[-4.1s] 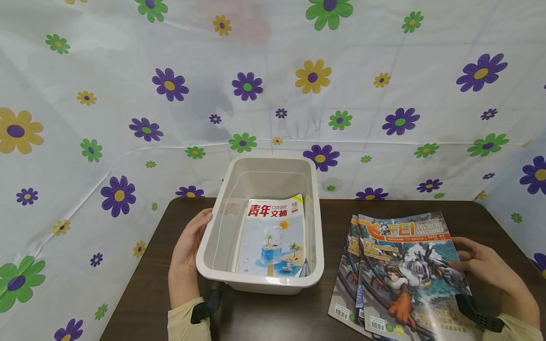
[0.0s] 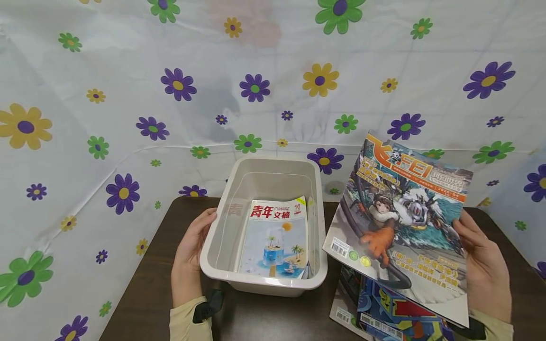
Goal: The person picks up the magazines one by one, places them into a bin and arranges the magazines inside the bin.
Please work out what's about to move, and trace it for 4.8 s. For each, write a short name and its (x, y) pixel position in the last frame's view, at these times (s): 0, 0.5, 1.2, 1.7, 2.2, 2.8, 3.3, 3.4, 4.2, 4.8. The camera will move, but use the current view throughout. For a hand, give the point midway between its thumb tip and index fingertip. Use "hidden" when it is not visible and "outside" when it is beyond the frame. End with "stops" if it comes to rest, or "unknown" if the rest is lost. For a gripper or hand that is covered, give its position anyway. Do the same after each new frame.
orange-titled FEI magazine: hidden hidden (364, 214) (349, 211) (336, 207) (328, 208) (321, 209) (318, 210) (308, 212) (301, 210)
left hand: (215, 214) (215, 213) (234, 207) stops

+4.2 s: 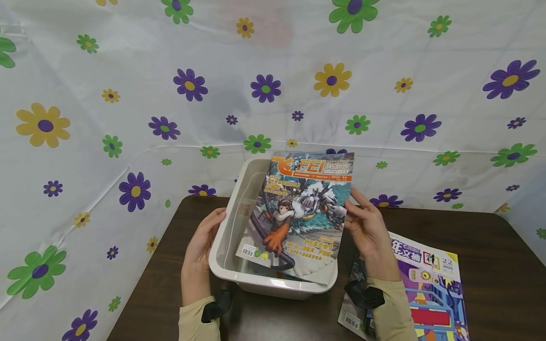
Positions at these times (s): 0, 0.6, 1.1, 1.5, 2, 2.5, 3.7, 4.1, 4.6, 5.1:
orange-titled FEI magazine: (299, 215) (292, 213) (289, 215) (287, 228) stops
right hand: (348, 192) (341, 190) (334, 190) (336, 191) (335, 194) (339, 194) (344, 197) (346, 197) (348, 196) (355, 197)

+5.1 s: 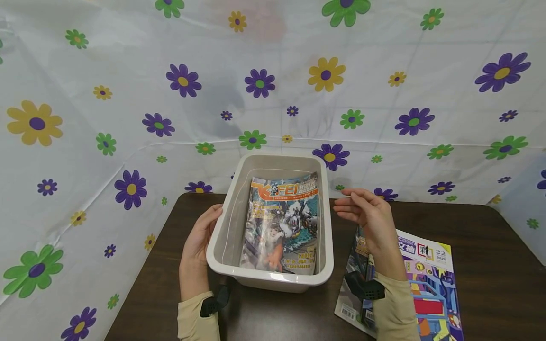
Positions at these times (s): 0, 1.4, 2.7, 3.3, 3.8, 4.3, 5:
right hand: (349, 191) (366, 195) (379, 198) (382, 200) (384, 201) (387, 205) (390, 208)

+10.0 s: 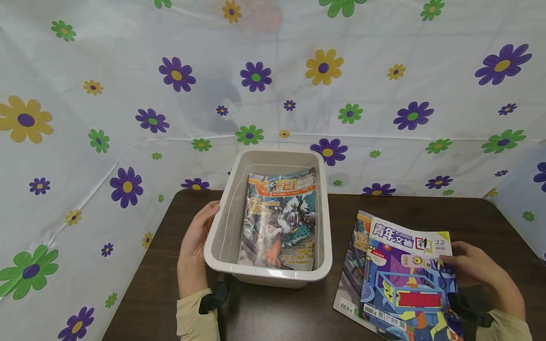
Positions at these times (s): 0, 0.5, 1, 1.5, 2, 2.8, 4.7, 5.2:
purple and blue illustrated magazine: hidden (410, 280) (408, 275) (405, 267) (403, 255) (408, 242) hidden (371, 216)

